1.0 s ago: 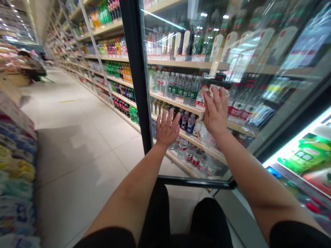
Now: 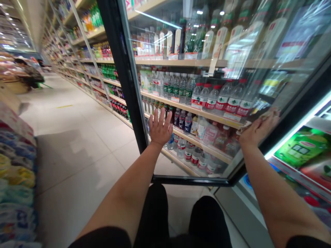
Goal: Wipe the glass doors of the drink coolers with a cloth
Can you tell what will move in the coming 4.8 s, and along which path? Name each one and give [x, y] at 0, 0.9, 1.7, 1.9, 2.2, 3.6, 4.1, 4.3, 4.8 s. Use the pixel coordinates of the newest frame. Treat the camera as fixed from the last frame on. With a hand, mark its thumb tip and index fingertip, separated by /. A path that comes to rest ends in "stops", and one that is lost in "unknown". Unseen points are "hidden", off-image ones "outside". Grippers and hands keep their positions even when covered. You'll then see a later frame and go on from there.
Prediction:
small whitish cloth: [260, 121] [214, 114] [185, 142] [185, 146] [212, 131] [228, 95] [180, 92] [193, 86] [260, 101]
right hand: [259, 121]/[271, 111] [207, 121]/[211, 107] [185, 148]/[175, 144] [186, 151]/[176, 148] [208, 137]/[204, 128] [219, 102]/[228, 87] [177, 107]/[168, 94] [189, 100]/[180, 85] [254, 105]/[266, 94]

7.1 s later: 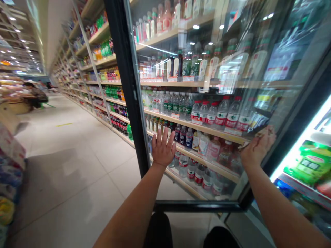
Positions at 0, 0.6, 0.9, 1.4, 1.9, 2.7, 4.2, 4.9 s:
small whitish cloth: [258, 136] [237, 127] [196, 138] [189, 154] [199, 121] [255, 130] [184, 116] [179, 143]
left hand: [174, 143]/[174, 132] [174, 144]/[174, 132] [174, 144]/[174, 133] [173, 143]/[173, 132] [173, 143]/[173, 132] [172, 143]/[173, 132] [174, 149]/[172, 140] [186, 152]/[186, 138]
right hand: [255, 139]/[266, 129] [228, 132]/[237, 119] [191, 147]/[186, 136] [187, 160]/[178, 156] [196, 131]/[187, 120] [251, 134]/[259, 121] [178, 130]/[176, 114] [218, 137]/[223, 124]

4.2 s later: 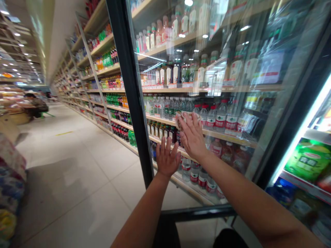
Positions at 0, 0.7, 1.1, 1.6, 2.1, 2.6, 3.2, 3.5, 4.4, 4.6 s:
small whitish cloth: [187, 120] [183, 146] [184, 143] [192, 154] [180, 168] [180, 161] [178, 134] [176, 121] [173, 164] [172, 172]
left hand: [178, 152]/[177, 143] [190, 154]/[190, 140] [194, 151]/[194, 138] [198, 162]/[202, 152] [187, 176]/[192, 167] [186, 170]/[192, 159] [185, 144]/[189, 131] [184, 133]/[188, 118] [181, 169]/[185, 161] [180, 178]/[184, 170]
right hand: [182, 133]/[179, 118] [219, 139]/[223, 126] [219, 139]/[221, 127] [219, 139]/[220, 127] [220, 140]/[221, 126] stops

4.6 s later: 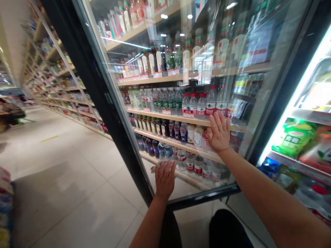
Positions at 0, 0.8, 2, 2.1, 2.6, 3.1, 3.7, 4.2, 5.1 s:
small whitish cloth: [163, 167] [149, 164] [144, 101] [146, 97] [153, 99] [177, 112] [178, 121] [167, 103] [244, 116]
left hand: [172, 171]/[175, 163] [158, 168]/[156, 157] [160, 114]/[156, 93] [161, 111]/[157, 89] [169, 112]/[164, 91] [187, 123]/[189, 106] [163, 140]/[155, 126] [158, 138]/[150, 126] [158, 139]/[150, 126]
right hand: [209, 129]/[211, 116] [209, 129]/[211, 116] [209, 129]/[209, 116] [209, 129]/[209, 116] [209, 129]/[208, 116] [211, 129]/[212, 115] [174, 136]/[171, 119] [159, 122]/[150, 107] [236, 120]/[246, 107]

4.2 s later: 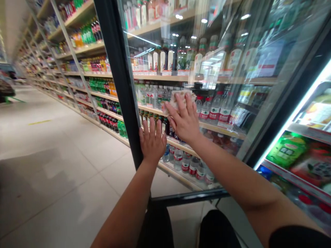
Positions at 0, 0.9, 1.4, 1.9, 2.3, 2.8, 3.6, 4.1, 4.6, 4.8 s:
small whitish cloth: [181, 101] [248, 124] [235, 114] [189, 101] [232, 97] [256, 122] [182, 105] [245, 118] [236, 131] [208, 132]
right hand: [170, 119]/[165, 103] [240, 127]/[251, 115] [225, 118]/[236, 105] [187, 115]/[178, 101] [222, 110]/[224, 93] [251, 124]/[260, 114] [185, 118]/[174, 102] [240, 123]/[250, 109] [234, 131]/[244, 122] [204, 139]/[206, 125]

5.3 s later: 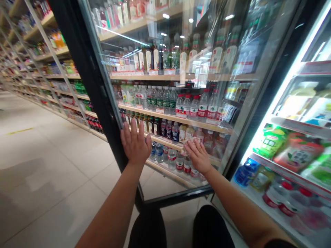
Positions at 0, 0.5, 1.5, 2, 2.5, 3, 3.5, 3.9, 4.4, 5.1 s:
small whitish cloth: [192, 145] [225, 137] [218, 71] [238, 109] [227, 139] [187, 127] [201, 144] [226, 154] [189, 128] [182, 91]
right hand: [192, 154]/[184, 146] [223, 139]/[229, 128] [212, 80]/[215, 59] [234, 115]/[242, 99] [224, 140]/[233, 129] [181, 138]/[179, 124] [200, 153]/[192, 146] [226, 153]/[235, 145] [185, 138]/[184, 123] [183, 104]/[176, 83]

